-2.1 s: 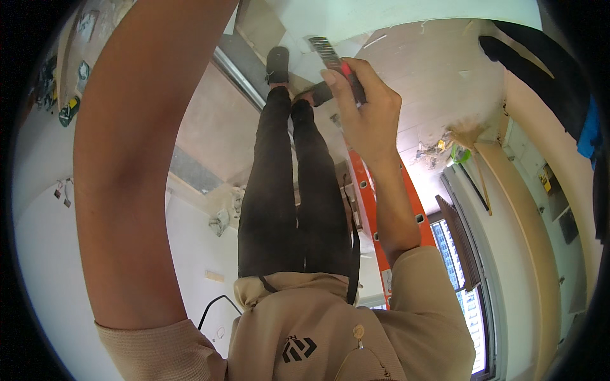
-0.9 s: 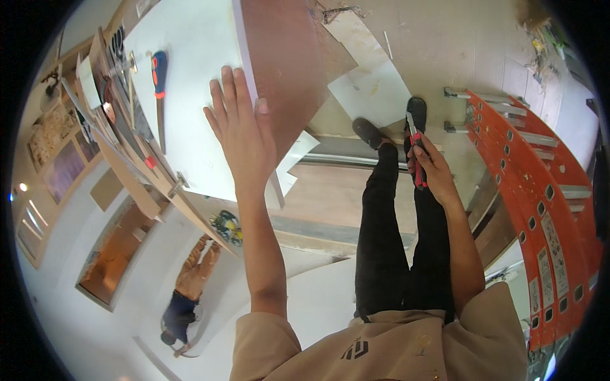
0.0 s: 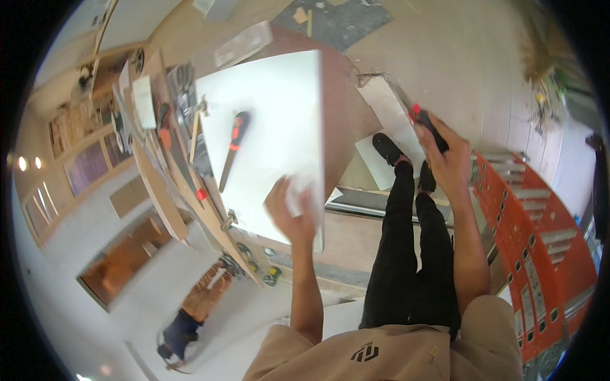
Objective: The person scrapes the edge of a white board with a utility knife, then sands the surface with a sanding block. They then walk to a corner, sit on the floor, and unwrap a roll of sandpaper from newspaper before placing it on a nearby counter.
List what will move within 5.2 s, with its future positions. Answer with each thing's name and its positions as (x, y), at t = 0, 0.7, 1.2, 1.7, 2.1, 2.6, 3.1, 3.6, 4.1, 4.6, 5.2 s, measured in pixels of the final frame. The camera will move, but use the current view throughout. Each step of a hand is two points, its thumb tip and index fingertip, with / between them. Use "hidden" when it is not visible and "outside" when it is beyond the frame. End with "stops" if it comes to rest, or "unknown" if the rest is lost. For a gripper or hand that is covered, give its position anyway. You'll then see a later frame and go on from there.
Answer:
red and black utility knife: (429, 127) (224, 58) (206, 65) (209, 61) (209, 61) (209, 61) (209, 61) hidden hidden hidden hidden
folded gray sandpaper: (199, 154) (199, 154) (200, 157) (230, 175) (387, 176) (448, 167) (426, 162) (314, 100) (312, 78) (313, 132) (313, 206)
left hand: (303, 190)/(288, 179) (306, 179)/(284, 154) (211, 159)/(204, 170) (268, 201)/(225, 178) (379, 185)/(379, 161) (434, 190)/(439, 168) (412, 195)/(404, 176) (326, 242)/(309, 236) (326, 240)/(307, 245) (323, 224)/(306, 238) (305, 221)/(296, 230)
right hand: (420, 130)/(427, 107) (222, 59)/(212, 52) (211, 72)/(203, 60) (257, 155)/(251, 145) (404, 163)/(395, 154) (440, 162)/(432, 152) (418, 151)/(415, 137) (325, 89)/(304, 90) (333, 85)/(298, 92) (335, 136)/(303, 144) (328, 197)/(305, 209)

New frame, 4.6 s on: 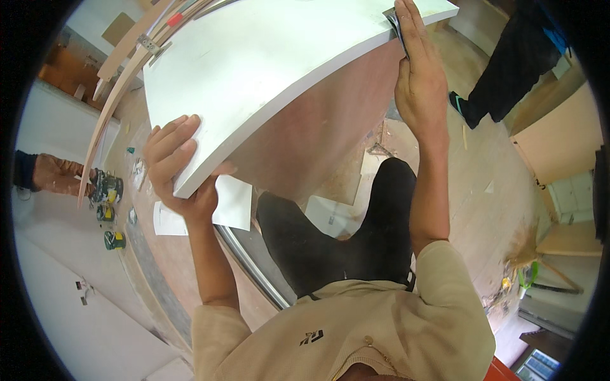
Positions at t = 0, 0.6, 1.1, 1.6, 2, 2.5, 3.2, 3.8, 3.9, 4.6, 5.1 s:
folded gray sandpaper: (397, 30) (267, 109) (228, 160) (273, 112) (250, 106) (428, 119) (351, 176) (375, 150) (391, 157) (368, 171) (368, 169)
left hand: (239, 165)/(190, 145) (221, 126)/(195, 120) (215, 123)/(192, 117) (225, 118)/(197, 113) (223, 117)/(196, 112) (215, 132)/(187, 120) (341, 171)/(339, 159) (364, 153)/(349, 127) (380, 160)/(368, 134) (358, 178)/(354, 168) (357, 175)/(351, 166)
right hand: (414, 57)/(401, 1) (299, 128)/(266, 78) (270, 161)/(216, 122) (292, 134)/(249, 80) (273, 136)/(229, 91) (417, 114)/(419, 84) (352, 200)/(356, 171) (385, 182)/(379, 165) (394, 173)/(389, 158) (369, 180)/(369, 162) (370, 174)/(369, 159)

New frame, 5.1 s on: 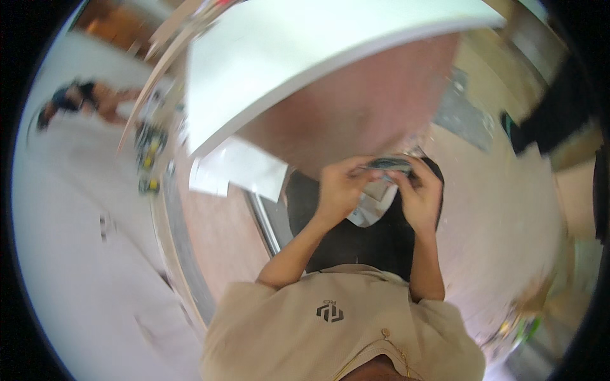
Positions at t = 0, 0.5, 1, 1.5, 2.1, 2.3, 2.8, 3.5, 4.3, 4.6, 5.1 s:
folded gray sandpaper: (389, 168) (394, 173) (385, 176) (388, 180) (352, 94) (288, 118) (259, 129) (227, 142) (236, 137) (257, 128) (289, 115)
left hand: (378, 171)/(376, 161) (378, 184)/(387, 177) (377, 181)/(376, 180) (365, 178)/(367, 167) (255, 138)/(222, 110) (250, 104)/(220, 97) (240, 100)/(220, 95) (241, 105)/(224, 94) (241, 103)/(223, 96) (252, 117)/(220, 105) (250, 150)/(215, 110)
right hand: (392, 173)/(394, 159) (394, 178)/(396, 164) (388, 179)/(386, 168) (373, 186)/(373, 165) (356, 85)/(326, 55) (298, 113)/(267, 79) (254, 136)/(216, 115) (247, 147)/(209, 124) (256, 139)/(217, 120) (299, 114)/(270, 83) (319, 105)/(289, 69)

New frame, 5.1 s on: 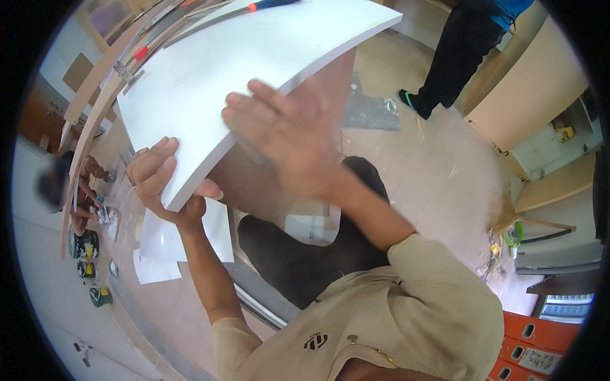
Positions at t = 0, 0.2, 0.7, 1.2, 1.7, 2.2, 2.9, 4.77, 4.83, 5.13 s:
folded gray sandpaper: (253, 148) (322, 87) (270, 123) (328, 71) (371, 39) (400, 21) (432, 40) (301, 61) (279, 18) outside
left hand: (224, 195)/(171, 163) (224, 199)/(170, 165) (216, 208)/(164, 168) (190, 212)/(149, 182) (168, 203)/(146, 182) (147, 202)/(153, 175) (188, 208)/(175, 190) (290, 51)/(281, 69) (277, 12)/(267, 27) outside
right hand: (277, 130)/(245, 100) (304, 98)/(284, 60) (294, 122)/(260, 91) (326, 75)/(314, 47) (348, 61)/(335, 32) (387, 32)/(383, 8) (436, 37)/(436, 31) outside outside outside

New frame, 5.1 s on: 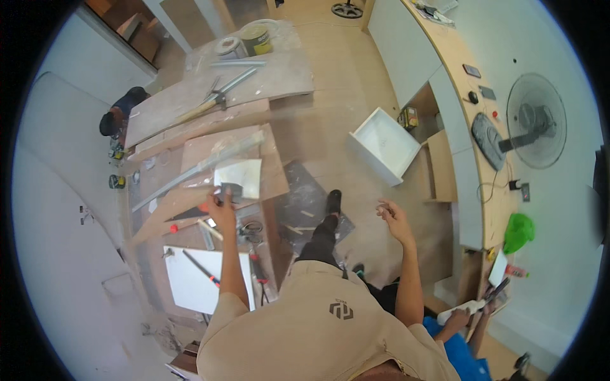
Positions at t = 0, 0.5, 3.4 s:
folded gray sandpaper: (229, 192) (232, 114) hidden
left hand: (221, 194)/(213, 192) (233, 110)/(224, 108) outside
right hand: (379, 212)/(378, 203) (399, 222)/(400, 226) outside

